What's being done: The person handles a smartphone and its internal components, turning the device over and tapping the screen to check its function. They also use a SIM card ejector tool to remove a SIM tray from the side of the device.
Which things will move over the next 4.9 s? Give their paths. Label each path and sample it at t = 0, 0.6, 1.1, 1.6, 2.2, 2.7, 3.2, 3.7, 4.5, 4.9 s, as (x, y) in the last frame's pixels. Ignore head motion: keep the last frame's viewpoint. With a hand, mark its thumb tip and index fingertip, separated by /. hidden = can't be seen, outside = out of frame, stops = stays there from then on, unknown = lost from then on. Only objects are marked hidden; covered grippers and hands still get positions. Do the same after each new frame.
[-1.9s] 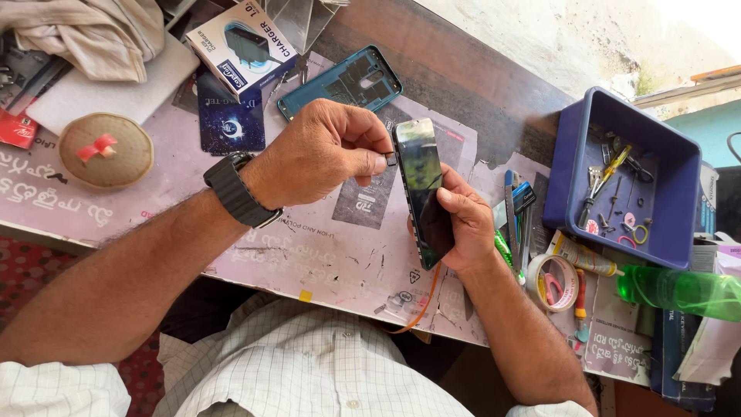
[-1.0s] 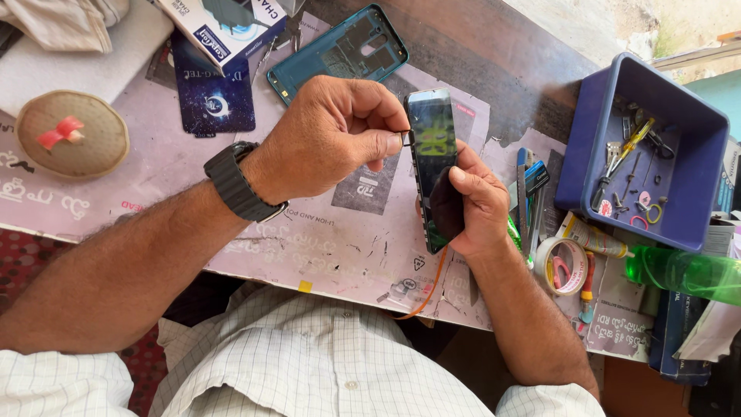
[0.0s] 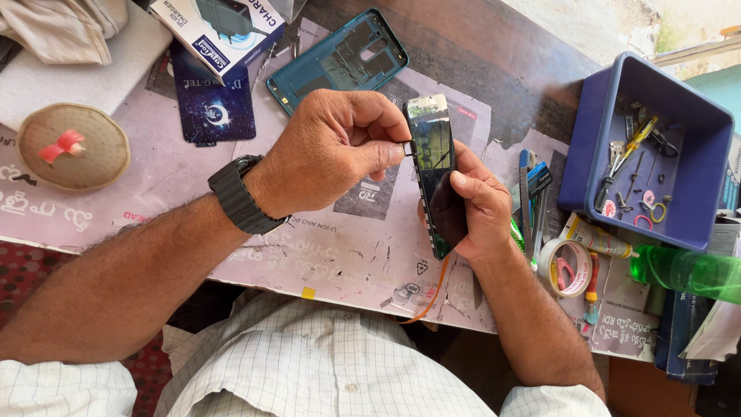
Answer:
left hand: (402, 153)/(403, 146) (402, 156)/(403, 149) (403, 156)/(406, 148) (404, 154)/(406, 144) (402, 154)/(402, 146) (392, 153)/(389, 151) (388, 155)/(372, 136) (399, 150)/(385, 130) (409, 155)/(423, 104) (408, 161)/(418, 114)
right hand: (459, 173)/(430, 144) (462, 170)/(432, 142) (460, 172)/(432, 144) (461, 171)/(432, 145) (459, 173)/(430, 145) (454, 177)/(438, 141) (441, 182)/(438, 136) (448, 180)/(438, 139) (464, 182)/(440, 143) (460, 186)/(433, 148)

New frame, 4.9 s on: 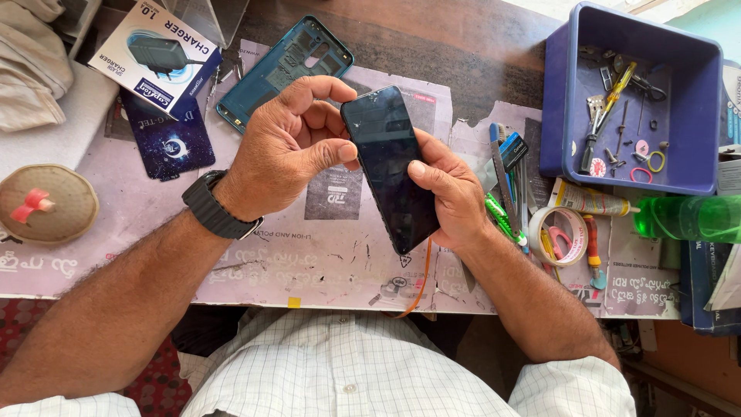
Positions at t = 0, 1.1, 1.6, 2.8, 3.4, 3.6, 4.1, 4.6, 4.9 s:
black smartphone: (391, 168) (391, 164) (390, 161) (384, 150) (371, 143) stops
left hand: (353, 150)/(353, 100) (347, 149)/(349, 93) (355, 163)/(359, 110) (360, 188)/(378, 137) (331, 134)/(386, 126) (321, 131)/(387, 127) (328, 137)/(383, 127) (324, 144)/(383, 129) (329, 143)/(385, 130)
right hand: (414, 165)/(386, 132) (427, 160)/(388, 127) (425, 159)/(393, 125) (420, 166)/(398, 117) (388, 205)/(389, 111) (389, 200)/(395, 113) (391, 188)/(394, 114) (394, 189)/(396, 107) (398, 188)/(396, 111)

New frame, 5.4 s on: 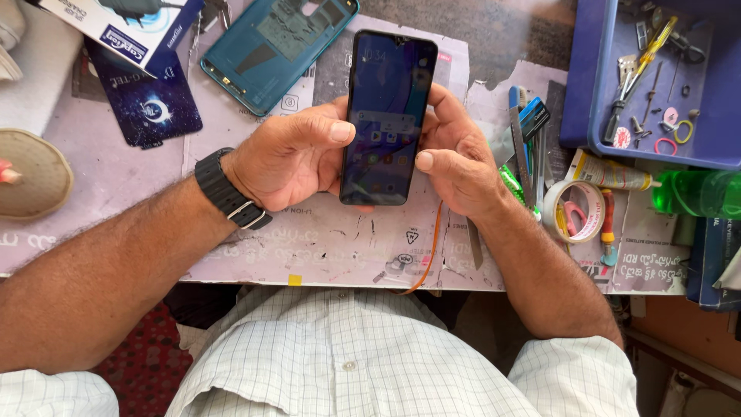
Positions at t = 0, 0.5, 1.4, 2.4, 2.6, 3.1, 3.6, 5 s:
black smartphone: (387, 118) (389, 117) (390, 117) (383, 123) (383, 122) (375, 121) (378, 127) (353, 131)
left hand: (354, 130)/(398, 110) (354, 136)/(399, 109) (358, 146)/(399, 111) (338, 103)/(395, 125) (343, 89)/(390, 125) (330, 80)/(386, 119) (326, 67)/(394, 120) (364, 124)/(377, 122)
right hand: (421, 160)/(405, 83) (394, 175)/(410, 74) (387, 144)/(401, 78) (405, 109)/(383, 77) (431, 90)/(387, 67) (410, 105)/(386, 62) (397, 130)/(402, 70) (387, 145)/(377, 145)

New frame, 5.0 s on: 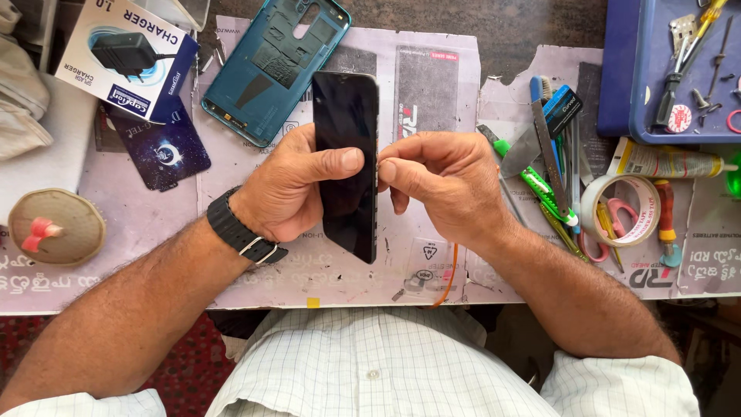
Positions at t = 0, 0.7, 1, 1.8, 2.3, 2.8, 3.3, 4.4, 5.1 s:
black smartphone: (347, 162) (348, 166) (353, 169) (400, 136) (358, 140) (365, 146) (363, 144) (367, 148) (372, 139)
left hand: (355, 156)/(375, 147) (355, 147)/(371, 135) (355, 149)/(373, 138) (417, 249)/(441, 112) (360, 71)/(388, 105) (358, 77)/(376, 107) (360, 80)/(372, 97) (370, 92)/(378, 91) (366, 95)/(370, 84)
right hand: (388, 169)/(379, 168) (385, 162)/(378, 167) (385, 166)/(382, 168) (407, 147)/(403, 134) (397, 128)/(384, 120) (386, 130)/(387, 117) (388, 131)/(387, 112) (389, 137)/(393, 117) (404, 123)/(400, 103)

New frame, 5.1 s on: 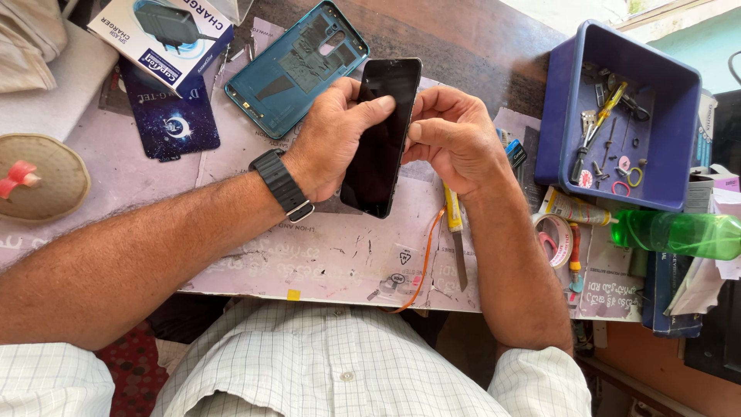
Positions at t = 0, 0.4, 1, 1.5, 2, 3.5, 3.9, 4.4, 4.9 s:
left hand: (385, 100)/(381, 97) (381, 110)/(377, 91) (381, 123)/(379, 91) (384, 121)/(383, 92) (384, 123)/(382, 93) (392, 124)/(395, 91) (386, 126)/(392, 94) (386, 128)/(391, 98) (392, 131)/(396, 100)
right hand: (414, 126)/(410, 111) (417, 122)/(410, 104) (423, 123)/(414, 105) (423, 128)/(414, 105) (423, 127)/(414, 105) (423, 134)/(414, 108) (422, 137)/(414, 110) stops

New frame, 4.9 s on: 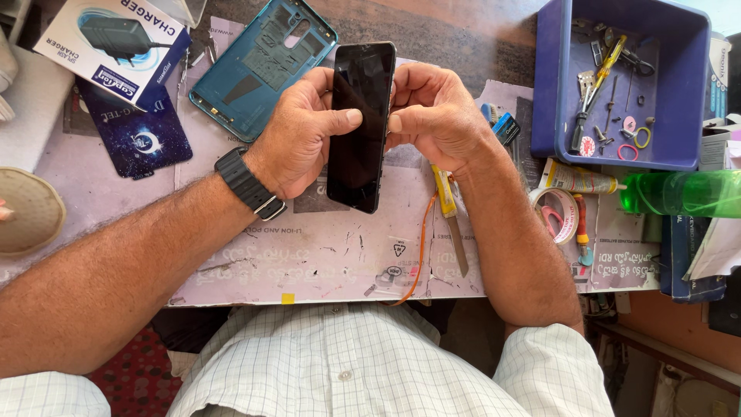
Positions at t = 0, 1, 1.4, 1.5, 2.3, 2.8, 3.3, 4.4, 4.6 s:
left hand: (359, 114)/(361, 79) (340, 101)/(352, 82) (322, 78)/(339, 87) (319, 75)/(336, 89) (327, 73)/(345, 86) (332, 73)/(343, 97) (320, 63)/(349, 90) (315, 71)/(340, 99) (313, 65)/(338, 95)
right hand: (391, 120)/(383, 94) (390, 132)/(376, 97) (365, 228)/(363, 183) (361, 237)/(359, 195) (358, 238)/(366, 191) (360, 192)/(378, 104) (345, 213)/(361, 146) (356, 194)/(376, 131) (359, 200)/(373, 135)

